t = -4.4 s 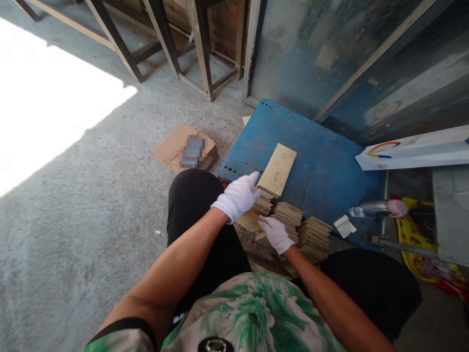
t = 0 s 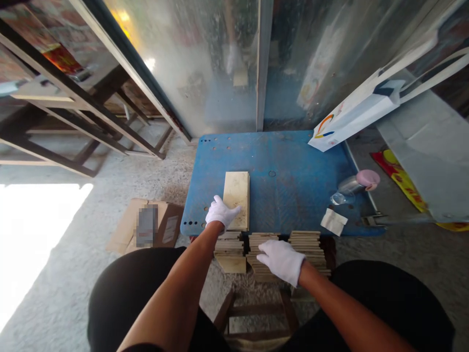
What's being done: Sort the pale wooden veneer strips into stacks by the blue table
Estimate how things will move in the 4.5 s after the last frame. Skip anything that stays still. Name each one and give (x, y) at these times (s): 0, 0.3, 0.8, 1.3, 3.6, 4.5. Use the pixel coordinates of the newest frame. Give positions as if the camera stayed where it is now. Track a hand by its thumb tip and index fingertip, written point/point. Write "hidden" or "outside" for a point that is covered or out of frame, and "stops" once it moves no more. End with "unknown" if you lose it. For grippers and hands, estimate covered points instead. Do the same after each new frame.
pale wooden veneer strip: (237, 198) (237, 198) (236, 199) (237, 209) hidden (236, 264)
left hand: (241, 207)/(220, 200) (251, 197)/(226, 184) (251, 199)/(225, 184) (253, 213)/(225, 192) unknown
right hand: (257, 256)/(261, 256) (254, 254)/(258, 253) (254, 249)/(259, 250) (259, 216)/(258, 211) (251, 242)/(249, 234) (254, 234)/(253, 228)

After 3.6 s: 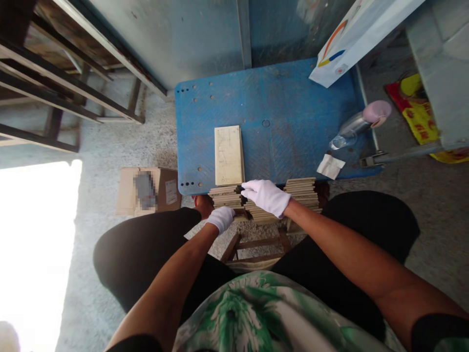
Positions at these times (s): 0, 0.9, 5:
pale wooden veneer strip: (228, 155) (228, 155) (236, 217)

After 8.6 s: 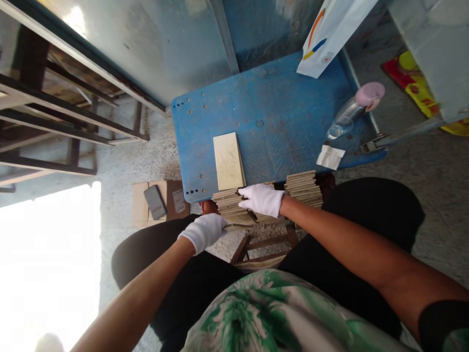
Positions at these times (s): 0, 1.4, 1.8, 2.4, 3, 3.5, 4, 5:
pale wooden veneer strip: (233, 226) (242, 216) (235, 215) hidden hidden hidden hidden hidden
pale wooden veneer strip: (228, 161) (228, 161) (228, 161) (226, 159) (227, 160) (220, 157) (230, 177) (219, 225)
left hand: (225, 231)/(223, 230) (244, 221)/(241, 223) (228, 162)/(215, 160) (240, 161)/(213, 151) (240, 159)/(212, 151) (236, 156)/(212, 148) (246, 175)/(216, 167) (209, 231)/(210, 232)
right hand: (238, 205)/(241, 197) (237, 199)/(239, 192) (237, 201)/(240, 194) (236, 202)/(239, 196) (237, 202)/(240, 196) (235, 192)/(239, 186) (229, 199)/(230, 196) (243, 234)/(236, 217)

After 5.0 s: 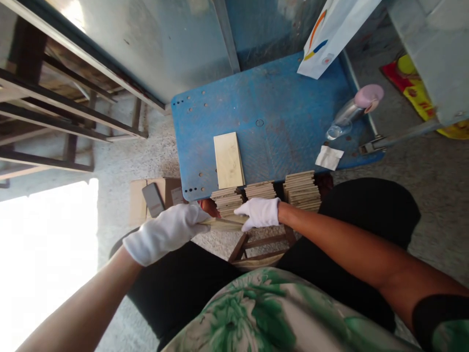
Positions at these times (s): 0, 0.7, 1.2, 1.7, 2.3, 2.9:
pale wooden veneer strip: (218, 224) hidden hidden (239, 218) (234, 213) (234, 213)
right hand: (242, 233)/(235, 216) (239, 213)/(238, 202) (238, 210)/(238, 200) (238, 201)/(239, 193) (239, 206)/(241, 198) (237, 205)/(240, 198)

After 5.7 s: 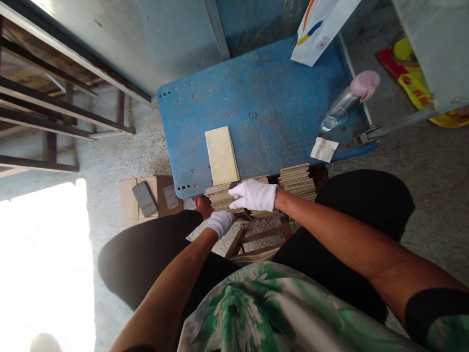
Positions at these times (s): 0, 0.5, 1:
pale wooden veneer strip: hidden (237, 218) (228, 213)
right hand: (231, 209)/(233, 202) (231, 192)/(234, 185) (233, 183)/(235, 178)

